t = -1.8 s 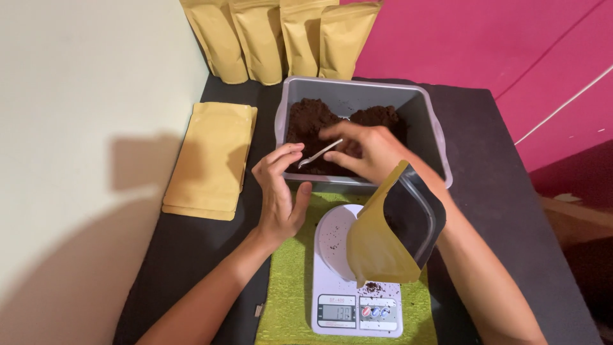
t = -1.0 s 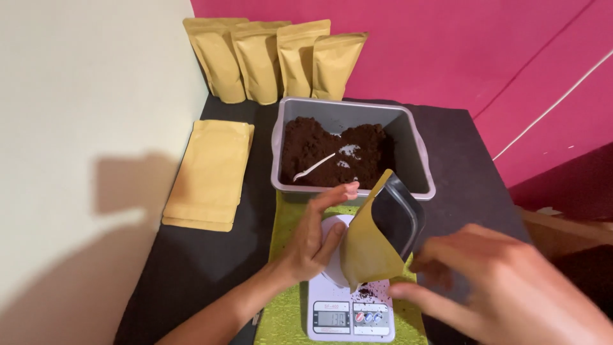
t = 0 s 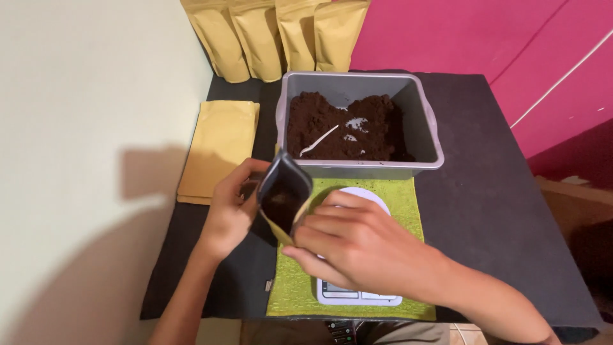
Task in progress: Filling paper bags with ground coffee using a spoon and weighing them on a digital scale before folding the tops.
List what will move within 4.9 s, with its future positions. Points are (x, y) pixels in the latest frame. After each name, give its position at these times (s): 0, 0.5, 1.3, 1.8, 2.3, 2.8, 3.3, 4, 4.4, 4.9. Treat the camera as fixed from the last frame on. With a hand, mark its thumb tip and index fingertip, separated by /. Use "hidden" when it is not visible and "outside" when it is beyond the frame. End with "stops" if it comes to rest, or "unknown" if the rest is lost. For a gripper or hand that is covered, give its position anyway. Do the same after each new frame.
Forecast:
kraft paper pouch with ground coffee: (284, 199) (249, 204) (255, 202) (255, 202) (255, 202) (255, 202) (255, 202) (276, 199) (359, 162) (383, 166)
white digital kitchen scale: (359, 246) (359, 246) (358, 247) (393, 248) (481, 241) (494, 230) stops
left hand: (272, 184)/(276, 177) (234, 188)/(245, 172) (350, 309)/(318, 248) (379, 310)/(353, 242) (472, 295)/(450, 229) (483, 306)/(470, 254) (269, 298)/(258, 308) (254, 229)/(255, 227) (324, 176)/(319, 184) (333, 187)/(329, 192)
right hand: (285, 252)/(310, 248) (429, 261)/(419, 247) (375, 312)/(396, 251) (408, 311)/(428, 253) (494, 303)/(511, 252) (517, 292)/(536, 243) (500, 296)/(499, 243) (402, 228)/(382, 206) (390, 178)/(385, 162) (419, 182)/(420, 175)

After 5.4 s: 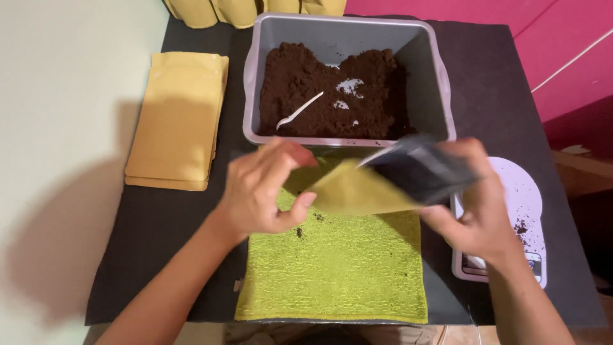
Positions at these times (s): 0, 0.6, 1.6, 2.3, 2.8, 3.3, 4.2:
kraft paper pouch with ground coffee: (385, 179) (369, 150) (395, 159) (371, 186) (409, 166) (376, 189) (372, 180)
left hand: (309, 187)/(304, 170) (305, 174)/(297, 182) (309, 180)/(302, 185) (314, 202)/(302, 200) (315, 184)/(306, 190) (316, 207)/(312, 187) (316, 201)/(308, 179)
right hand: (415, 200)/(421, 162) (396, 184)/(395, 180) (406, 190)/(408, 182) (395, 207)/(378, 188) (417, 197)/(417, 185) (394, 218)/(384, 195) (386, 210)/(377, 167)

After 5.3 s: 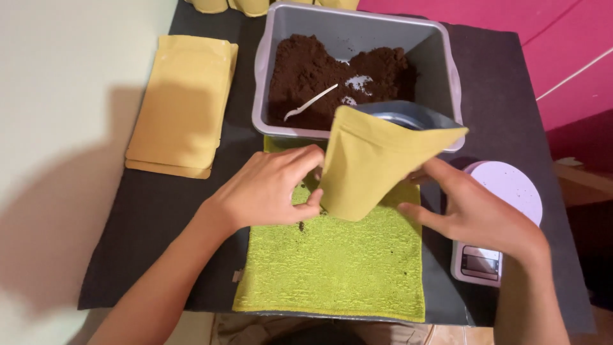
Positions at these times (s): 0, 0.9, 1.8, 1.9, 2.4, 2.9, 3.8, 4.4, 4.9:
kraft paper pouch with ground coffee: (378, 158) (438, 172) (437, 150) (440, 154) (392, 176) (426, 165) (395, 149) (371, 172) (395, 155)
left hand: (316, 192)/(311, 177) (325, 179)/(327, 174) (328, 173)/(320, 174) (329, 171)/(322, 172) (321, 193)/(319, 191) (323, 181)/(323, 161) (319, 173)/(316, 173) (313, 188)/(316, 167) (315, 179)/(314, 176)
right hand: (400, 211)/(396, 183) (426, 199)/(420, 182) (438, 182)/(445, 169) (439, 181)/(444, 172) (404, 203)/(394, 166) (424, 188)/(421, 168) (424, 183)/(422, 167) (390, 203)/(386, 188) (406, 192)/(400, 173)

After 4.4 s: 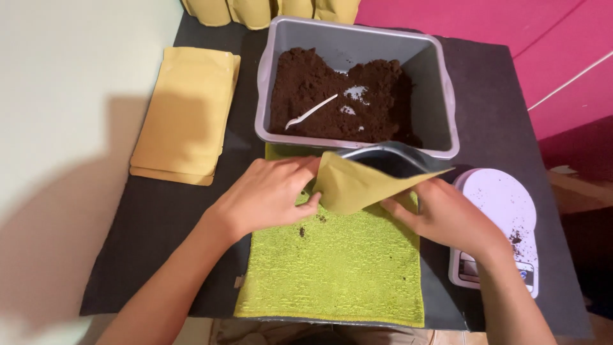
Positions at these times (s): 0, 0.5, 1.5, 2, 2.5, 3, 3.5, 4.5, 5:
kraft paper pouch with ground coffee: (369, 178) (392, 161) (375, 169) (362, 184) (358, 173) (381, 167) (363, 194) (368, 184) (394, 164)
left hand: (313, 194)/(316, 174) (315, 184)/(314, 182) (318, 188)/(315, 187) (317, 199)/(314, 188) (315, 196)/(307, 198) (326, 185)/(321, 187) (319, 204)/(317, 194) (321, 200)/(314, 181) (326, 188)/(323, 181)
right hand: (388, 208)/(384, 194) (403, 198)/(397, 179) (402, 196)/(388, 174) (400, 210)/(389, 172) (391, 203)/(374, 183) (410, 192)/(401, 178) (392, 212)/(386, 200) (398, 208)/(394, 187) (417, 195)/(408, 180)

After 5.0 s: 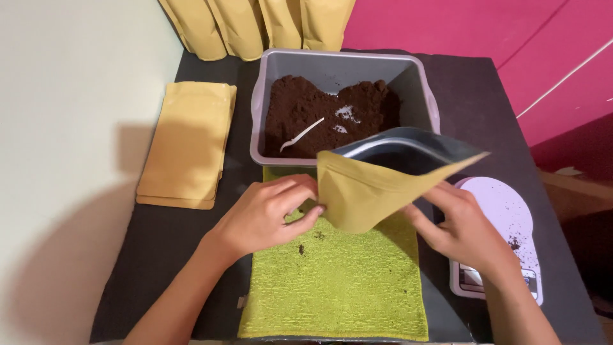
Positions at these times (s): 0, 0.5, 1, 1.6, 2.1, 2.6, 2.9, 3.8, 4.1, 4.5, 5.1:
kraft paper pouch with ground coffee: (381, 180) (358, 193) (367, 181) (369, 201) (359, 196) (384, 183) (363, 183) (369, 211) (376, 226) (374, 234) (381, 251)
left hand: (318, 208)/(315, 201) (318, 212)/(314, 192) (312, 206)/(311, 202) (318, 211)/(313, 195) (308, 209)/(310, 203) (317, 205)/(320, 203) (308, 223)/(313, 209) (333, 229)/(325, 186) (369, 252)/(363, 197) (374, 219)/(366, 204) (386, 237)/(378, 219)
right hand: (406, 208)/(397, 195) (400, 208)/(395, 187) (396, 203)/(384, 181) (403, 217)/(396, 189) (388, 217)/(368, 194) (414, 211)/(398, 183) (400, 229)/(385, 201) (399, 227)/(394, 185) (394, 244)/(397, 203) (400, 221)/(399, 213) (408, 229)/(405, 227)

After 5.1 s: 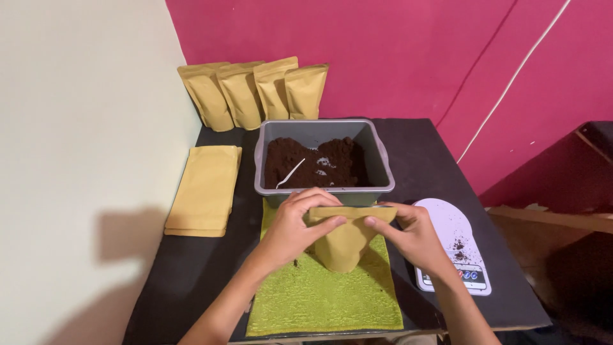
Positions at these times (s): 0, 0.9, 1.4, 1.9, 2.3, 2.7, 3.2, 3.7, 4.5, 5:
kraft paper pouch with ground coffee: (345, 235) (344, 242) (344, 243) (345, 244) (344, 245) (346, 257) (345, 260) (346, 270) (352, 261) (344, 240)
left hand: (344, 219)/(340, 212) (334, 219)/(329, 221) (344, 225)/(338, 223) (333, 224)/(325, 225) (330, 227)/(325, 227) (350, 242)/(349, 240) (331, 252)/(332, 244) (351, 280)/(342, 261) (338, 259)/(325, 225) (336, 240)/(314, 198)
right hand: (362, 220)/(360, 219) (357, 225)/(360, 229) (352, 229)/(356, 224) (370, 227)/(372, 224) (377, 232)/(376, 231) (362, 242)/(359, 243) (376, 257)/(373, 246) (371, 275)/(364, 259) (378, 263)/(373, 248) (353, 222)/(357, 219)

